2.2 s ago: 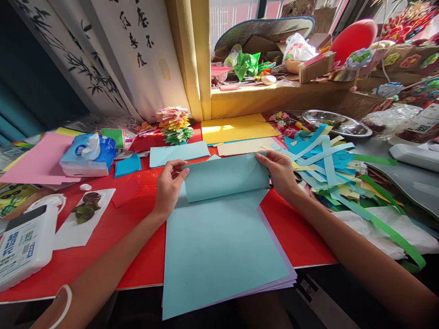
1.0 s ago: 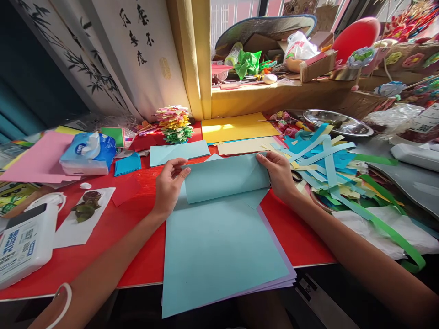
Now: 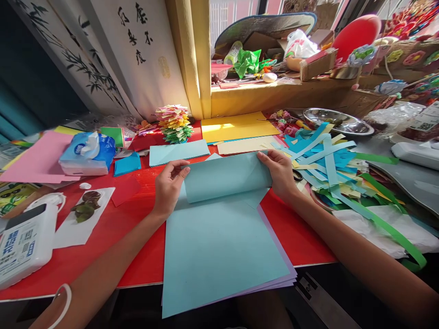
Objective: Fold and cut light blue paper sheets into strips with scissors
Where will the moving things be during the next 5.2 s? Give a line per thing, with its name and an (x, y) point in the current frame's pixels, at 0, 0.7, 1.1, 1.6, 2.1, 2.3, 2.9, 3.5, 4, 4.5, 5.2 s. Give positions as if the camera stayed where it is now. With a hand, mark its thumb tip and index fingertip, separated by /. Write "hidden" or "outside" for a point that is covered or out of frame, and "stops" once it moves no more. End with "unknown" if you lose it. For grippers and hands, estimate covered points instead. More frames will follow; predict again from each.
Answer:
folded light blue paper sheet: (226, 176) (226, 188) (224, 188) (223, 186) (218, 184) (223, 185) (225, 187) (223, 191) stops
left hand: (189, 168)/(189, 164) (189, 182)/(208, 178) (190, 182)/(209, 179) (189, 180)/(207, 179) (255, 205)/(256, 195) (235, 212)/(244, 196) (221, 221)/(226, 199) (196, 230)/(209, 209) (189, 232)/(200, 211) (177, 232)/(189, 213) (266, 214)/(271, 202)
right hand: (260, 154)/(262, 161) (251, 169)/(253, 172) (253, 169)/(251, 171) (253, 170)/(255, 155) (251, 170)/(253, 156) (251, 170)/(253, 157) (253, 169)/(250, 160) (240, 177)/(234, 167) (255, 224)/(246, 202) (273, 219)/(263, 201) (278, 217)/(268, 200)

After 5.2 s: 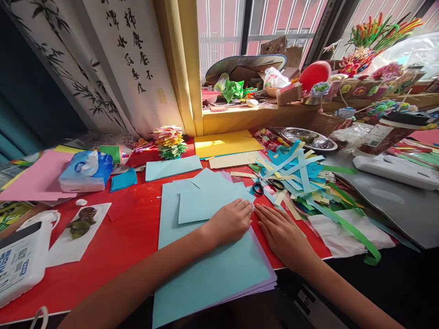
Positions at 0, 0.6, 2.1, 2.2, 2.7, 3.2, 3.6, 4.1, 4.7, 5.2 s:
folded light blue paper sheet: (213, 202) (208, 203) (211, 204) (211, 204) (213, 205) (202, 224) (223, 236) stops
folded light blue paper sheet: (209, 177) (209, 177) (209, 177) (209, 177) (209, 177) (209, 177) (209, 177) (209, 177) (233, 195) (231, 196)
left hand: (252, 222)/(256, 211) (240, 226)/(246, 214) (175, 237)/(181, 227) (180, 222)/(180, 216) (200, 200)/(195, 194) (184, 226)/(187, 220) (189, 247)/(197, 255) (221, 190)/(228, 184) (219, 190)/(226, 185) (218, 189)/(230, 185)
right hand: (262, 223)/(253, 209) (256, 227)/(249, 209) (257, 228)/(252, 210) (257, 229)/(252, 210) (258, 231)/(251, 210) (266, 240)/(258, 216) (278, 252)/(268, 226) (295, 261)/(284, 240) stops

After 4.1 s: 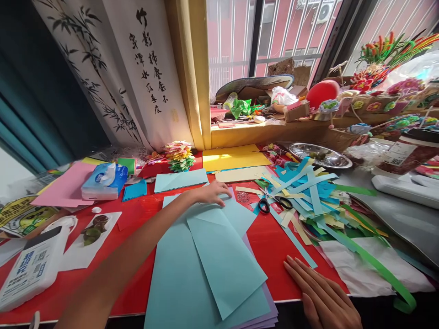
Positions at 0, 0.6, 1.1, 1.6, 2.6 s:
folded light blue paper sheet: (237, 214) (236, 211) (233, 213) (228, 214) (226, 252)
left hand: (226, 206)/(233, 199) (224, 205)/(231, 200) (222, 204)/(235, 200) (224, 200)/(230, 202) (195, 257)/(209, 266)

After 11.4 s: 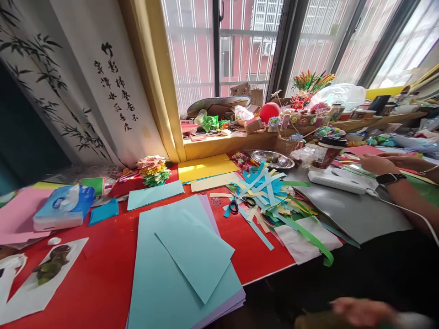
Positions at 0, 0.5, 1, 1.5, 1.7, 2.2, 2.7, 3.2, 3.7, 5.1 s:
folded light blue paper sheet: (194, 250) (194, 250) (202, 252) (208, 263) (208, 264) (198, 250) (199, 254) (197, 250) (199, 248) (189, 247)
folded light blue paper sheet: hidden hidden hidden (185, 272) (179, 273) (176, 263) (205, 249) (202, 249) (186, 248) (188, 247)

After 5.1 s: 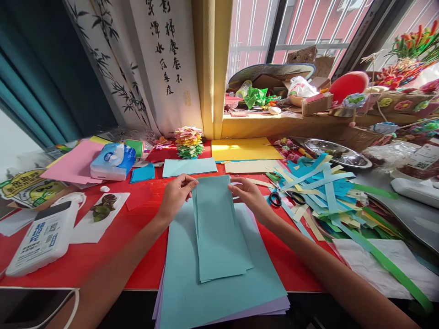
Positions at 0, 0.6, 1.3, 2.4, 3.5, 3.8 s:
folded light blue paper sheet: (220, 227) (222, 221) (229, 238) (221, 182) (223, 241) (210, 245)
folded light blue paper sheet: (237, 233) (243, 226) (214, 245) (239, 174) (242, 229) (242, 229)
left hand: (200, 181)/(197, 185) (197, 179)/(197, 181) (208, 188)/(212, 186) (189, 172)/(184, 179) (204, 185)/(204, 189) (199, 180)/(199, 182)
right hand: (229, 186)/(228, 187) (228, 189)/(226, 193) (221, 198)/(218, 203) (243, 183)/(240, 186) (214, 184)/(213, 189) (202, 182)/(203, 185)

